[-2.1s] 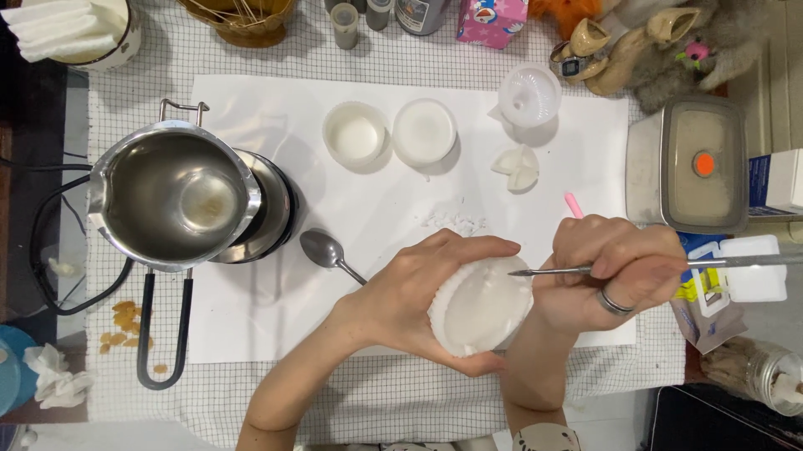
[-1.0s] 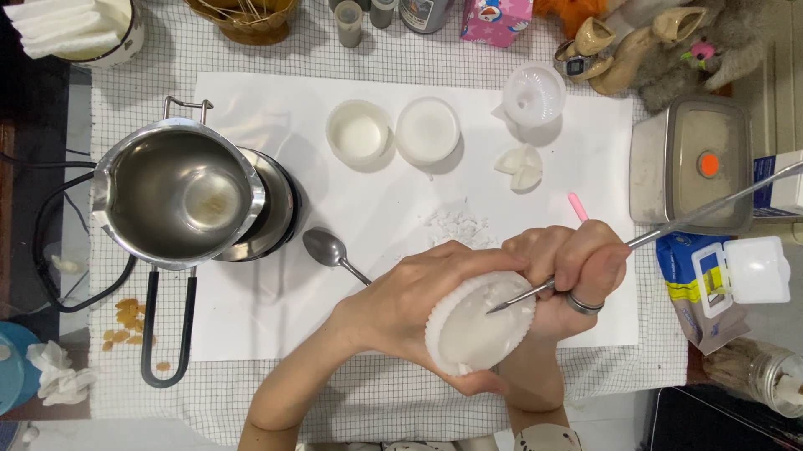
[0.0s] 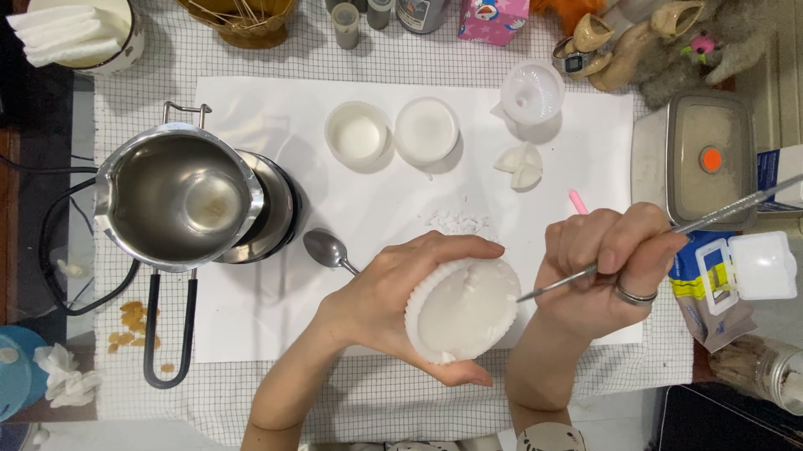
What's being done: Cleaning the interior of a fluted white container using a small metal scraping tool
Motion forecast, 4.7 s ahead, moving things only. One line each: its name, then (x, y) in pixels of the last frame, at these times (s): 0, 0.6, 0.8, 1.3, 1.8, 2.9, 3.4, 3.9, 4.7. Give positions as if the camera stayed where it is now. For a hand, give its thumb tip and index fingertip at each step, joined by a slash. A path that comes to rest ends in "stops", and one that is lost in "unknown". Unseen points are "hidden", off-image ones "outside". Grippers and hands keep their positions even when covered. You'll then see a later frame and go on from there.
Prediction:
fluted white container: (463, 309) (468, 309) (466, 308) (470, 310) (469, 316) (468, 316) (440, 263) (453, 289) (456, 314)
metal scraping tool: (660, 238) (648, 256) (642, 256) (643, 250) (626, 231) (597, 229) (637, 267) (633, 254) (623, 230)
left hand: (482, 387)/(489, 252) (491, 384)/(495, 253) (490, 381)/(492, 251) (493, 382)/(496, 254) (486, 388)/(497, 258) (477, 389)/(492, 263) (474, 328)/(443, 203) (482, 351)/(472, 231) (475, 386)/(488, 263)
right hand: (668, 241)/(601, 266) (657, 252)/(597, 265) (644, 254)/(585, 266) (636, 247)/(582, 263) (599, 244)/(551, 273) (548, 252)/(519, 293) (651, 273)/(586, 270) (627, 252)/(578, 260) (592, 237)/(557, 260)

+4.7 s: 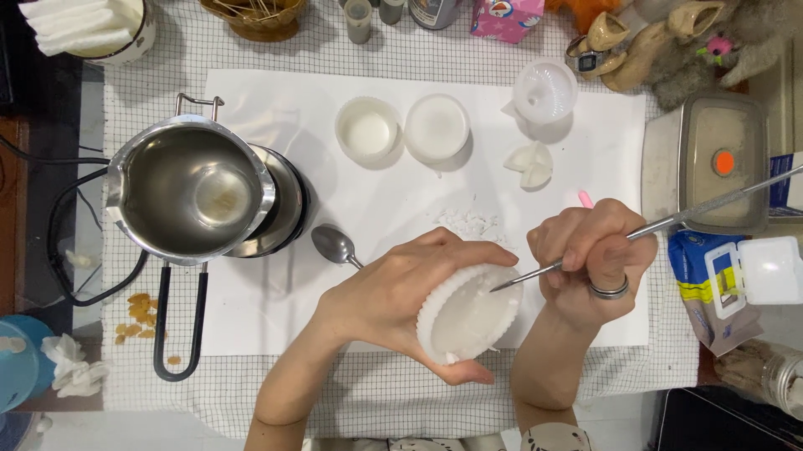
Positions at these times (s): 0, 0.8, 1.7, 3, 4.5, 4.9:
fluted white container: (469, 313) (471, 312) (474, 316) (467, 287) (468, 307) (478, 307)
metal scraping tool: (642, 232) (625, 221) (612, 235) (651, 261) (631, 247) (654, 258)
left hand: (487, 386)/(504, 262) (487, 382)/(505, 260) (489, 385)/(507, 266) (494, 346)/(489, 229) (480, 382)/(499, 254) (494, 377)/(509, 251)
right hand: (611, 239)/(573, 261) (584, 234)/(546, 265) (559, 270)/(522, 292) (632, 266)/(588, 257) (580, 277)/(542, 275) (626, 267)/(581, 263)

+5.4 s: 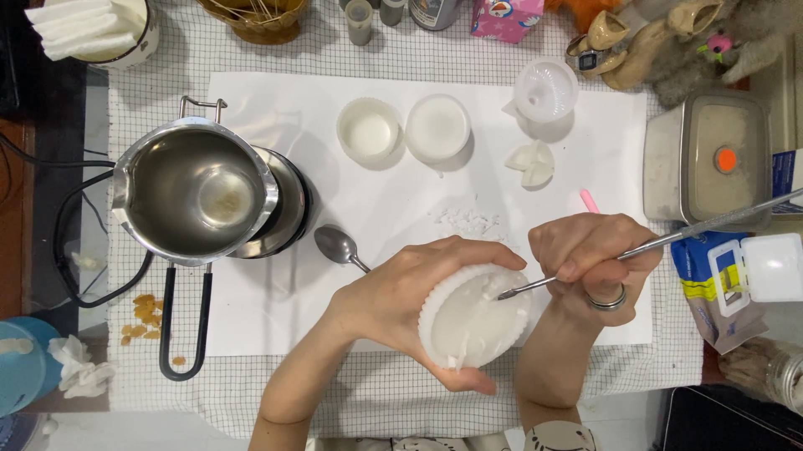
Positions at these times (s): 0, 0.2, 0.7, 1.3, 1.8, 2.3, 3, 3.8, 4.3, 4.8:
fluted white container: (476, 316) (473, 317) (477, 320) (471, 312) (484, 316) (484, 312) (477, 317) (464, 277) (471, 290) (473, 306)
metal scraping tool: (651, 244) (650, 244) (640, 244) (635, 231) (627, 223) (645, 242) (624, 247) (626, 283) (653, 313) (655, 302)
left hand: (485, 393)/(510, 264) (484, 395)/(509, 266) (480, 398)/(510, 268) (483, 386)/(502, 257) (492, 388)/(516, 264) (493, 383)/(515, 260) (489, 389)/(515, 269) (491, 340)/(483, 222) (497, 352)/(493, 234) (496, 374)/(503, 254)
right hand: (609, 273)/(562, 277) (606, 274)/(558, 279) (590, 281)/(546, 287) (573, 270)/(533, 276) (606, 254)/(539, 273) (655, 247)/(598, 263) (627, 246)/(575, 269) (632, 298)/(574, 293) (727, 353)/(643, 314) (709, 318)/(627, 301)

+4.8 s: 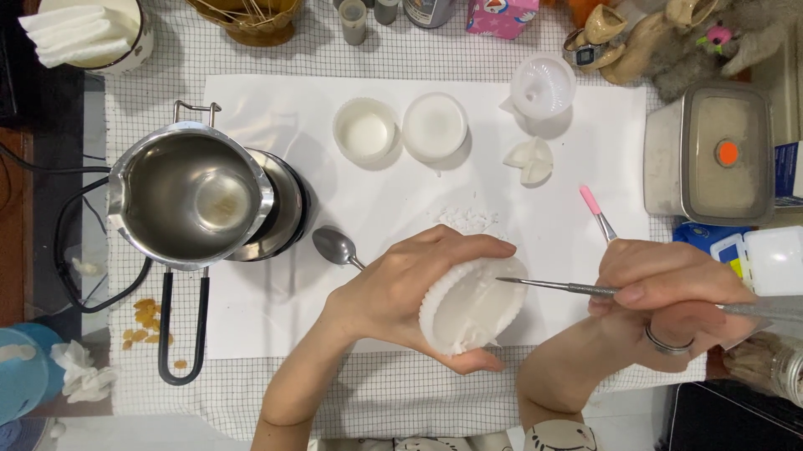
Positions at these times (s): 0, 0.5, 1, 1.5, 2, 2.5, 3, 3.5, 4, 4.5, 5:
fluted white container: (472, 304) (473, 319) (471, 324) (472, 315) (478, 307) (474, 310) (474, 315) (471, 317) (469, 319) (474, 320) (485, 341)
metal scraping tool: (655, 298) (653, 273) (648, 260) (632, 255) (664, 286) (655, 270) (653, 262) (649, 253) (648, 256) (644, 257) (633, 271)
left hand: (496, 373)/(501, 252) (488, 392)/(508, 267) (482, 400)/(510, 275) (486, 387)/(509, 265) (495, 377)/(509, 255) (490, 379)/(508, 259) (485, 390)/(510, 266) (482, 389)/(511, 267) (479, 392)/(509, 271) (483, 392)/(514, 273) (484, 409)/(529, 296)
right hand: (710, 314)/(627, 298) (691, 274)/(618, 278) (673, 257)/(606, 275) (640, 257)/(581, 278) (719, 296)/(633, 283) (688, 273)/(614, 277) (681, 263)/(604, 278) (664, 254)/(597, 271) (660, 257)/(590, 279) (641, 268)/(577, 285) (625, 289)/(565, 308)

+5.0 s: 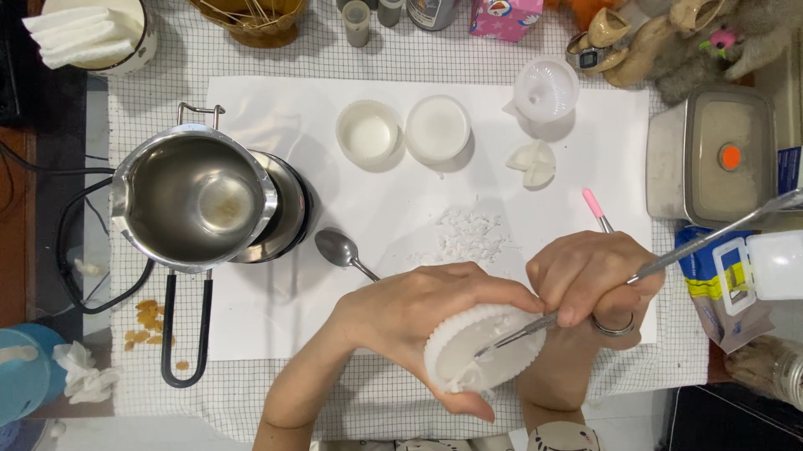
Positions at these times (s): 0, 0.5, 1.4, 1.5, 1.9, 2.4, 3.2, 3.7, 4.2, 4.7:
fluted white container: (484, 347) (474, 301) (459, 247) (460, 246) (465, 238) (469, 241) (477, 285) (504, 302) (488, 289) (473, 271)
metal scraping tool: (634, 278) (662, 348) (656, 332) (654, 328) (490, 248) (488, 250) (712, 299) (679, 276) (671, 259) (652, 255)
left hand: (483, 415)/(529, 302) (501, 355)/(500, 249) (499, 285)/(470, 200) (498, 282)/(473, 198) (491, 258)/(479, 192) (497, 272)/(487, 202) (490, 374)/(482, 210) (513, 385)/(534, 251) (506, 370)/(511, 233) (506, 333)/(487, 219)
right hand: (625, 296)/(564, 314) (741, 390)/(634, 353) (674, 363)/(602, 309) (661, 345)/(598, 308) (471, 265)/(487, 248) (479, 260)/(482, 256) (782, 339)/(708, 318) (754, 290)/(699, 297) (705, 254)/(628, 243) (682, 265)/(606, 251)

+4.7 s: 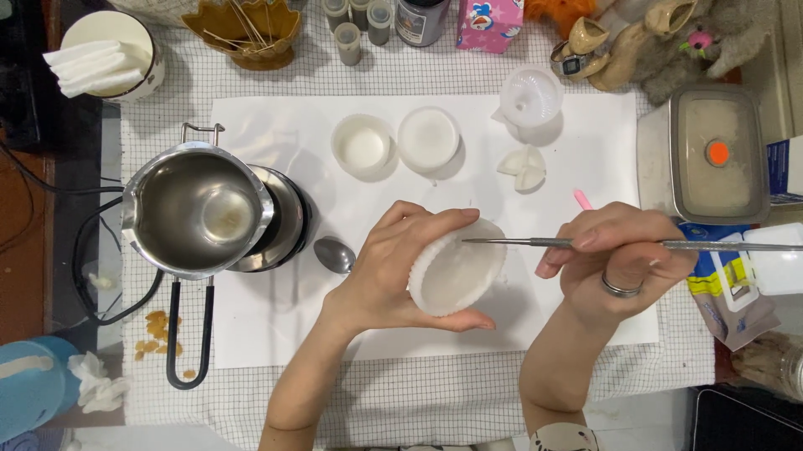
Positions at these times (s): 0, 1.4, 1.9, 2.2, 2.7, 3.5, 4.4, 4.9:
fluted white container: (457, 267) (439, 308) (454, 318) (456, 316) (447, 310) (457, 308) (459, 311) (454, 319)
metal scraping tool: (624, 244) (683, 289) (661, 314) (648, 309) (640, 281) (633, 261) (640, 267) (630, 251)
left hand: (492, 327)/(466, 217) (420, 405)/(468, 248) (435, 393)/(490, 259) (436, 388)/(487, 255) (427, 374)/(480, 248) (460, 381)/(486, 251) (459, 380)/(489, 252) (449, 390)/(487, 260)
right hand: (650, 252)/(583, 243) (774, 319)/(694, 280) (729, 331)/(640, 302) (703, 316)/(620, 307) (671, 270)/(601, 282) (665, 245)/(590, 266) (673, 256)/(595, 267) (653, 240)/(581, 264)

